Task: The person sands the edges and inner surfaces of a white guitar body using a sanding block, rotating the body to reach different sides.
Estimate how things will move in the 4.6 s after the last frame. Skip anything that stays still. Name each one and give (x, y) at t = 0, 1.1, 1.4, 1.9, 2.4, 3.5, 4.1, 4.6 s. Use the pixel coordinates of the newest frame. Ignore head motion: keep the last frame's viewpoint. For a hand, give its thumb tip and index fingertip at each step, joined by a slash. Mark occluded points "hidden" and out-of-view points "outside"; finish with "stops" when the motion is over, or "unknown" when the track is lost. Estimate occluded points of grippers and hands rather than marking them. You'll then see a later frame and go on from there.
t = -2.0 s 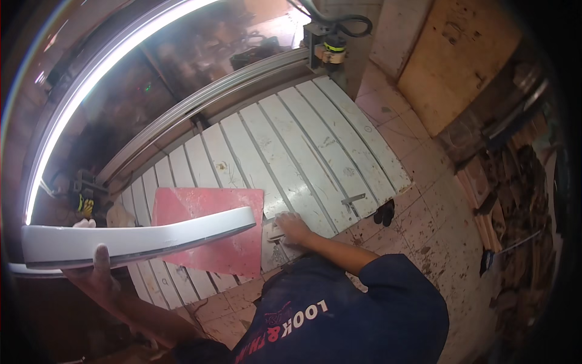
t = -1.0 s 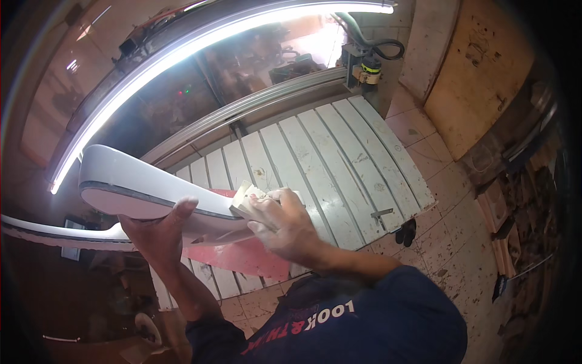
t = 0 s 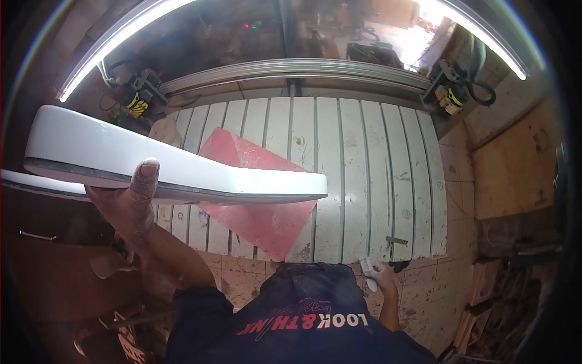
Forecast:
white guitar body with neck: (177, 173) (143, 173) (146, 173) (147, 175) (194, 199) (195, 176) (200, 165) (191, 172)
sanding block: (368, 271) (359, 239) (359, 239) (359, 239) (359, 239) (359, 239) (358, 233) (367, 224)
left hand: (147, 157)/(105, 138) (135, 175)/(98, 130) (148, 174)/(104, 134) (147, 183)/(103, 139) (100, 201)/(84, 148) (118, 147)/(98, 115) (164, 115)/(126, 94) (181, 149)/(141, 111)
right hand: (365, 273)/(366, 265) (401, 247)/(403, 251) (398, 242)/(400, 246) (398, 238)/(400, 243) (404, 248)/(401, 253) (343, 240)/(363, 226) (348, 235)/(363, 226) (358, 219)/(375, 209)

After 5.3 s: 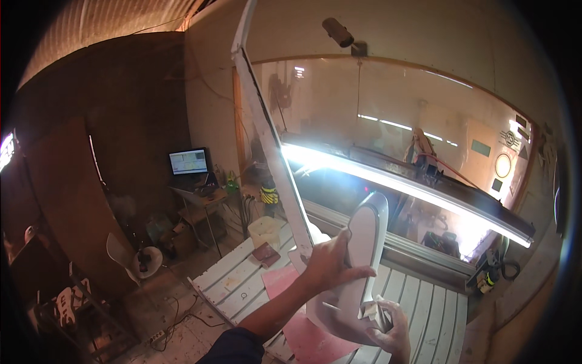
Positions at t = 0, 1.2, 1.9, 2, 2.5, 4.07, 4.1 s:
white guitar body with neck: (350, 278) (363, 278) (390, 326) (401, 340) (407, 353) (405, 337) (405, 337)
sanding block: (380, 317) (384, 332) outside outside outside outside outside
left hand: (373, 275)/(346, 234) (317, 210)/(285, 183) (369, 250)/(353, 217) (390, 260)/(377, 224) (459, 264)/(464, 235) (467, 276)/(482, 260) (468, 276)/(482, 260)
right hand: (364, 332)/(380, 304) (362, 348)/(383, 323) outside/(404, 361) outside outside outside outside/(414, 363)

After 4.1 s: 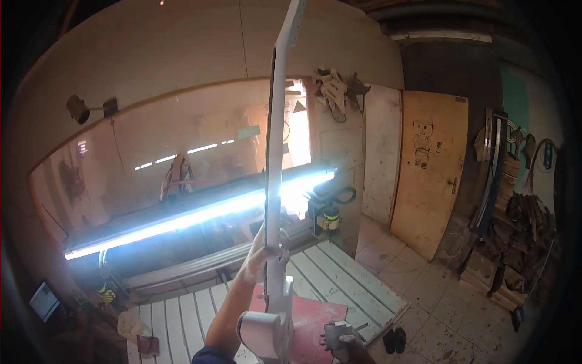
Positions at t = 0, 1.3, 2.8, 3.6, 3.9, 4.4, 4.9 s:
white guitar body with neck: (273, 328) (271, 323) (263, 347) (340, 300) (388, 278) (398, 268) (375, 267)
sanding block: (335, 337) (294, 291) (332, 337) (332, 337) (326, 333) (318, 327) (256, 333)
red mat: (307, 326) (307, 326) (307, 326) (272, 331) (276, 321) (273, 317) (273, 317)
left hand: (275, 249)/(284, 225) (257, 241)/(271, 220) (208, 294)/(226, 259) (291, 342)/(287, 338) (341, 353)/(341, 342) (326, 339)/(309, 326) (273, 341)/(260, 331)
right hand: (338, 339)/(328, 321) (286, 304)/(296, 276) (284, 315)/(286, 304) (419, 271)/(422, 264) (477, 259)/(469, 252) (485, 253)/(474, 247) (464, 247)/(448, 241)

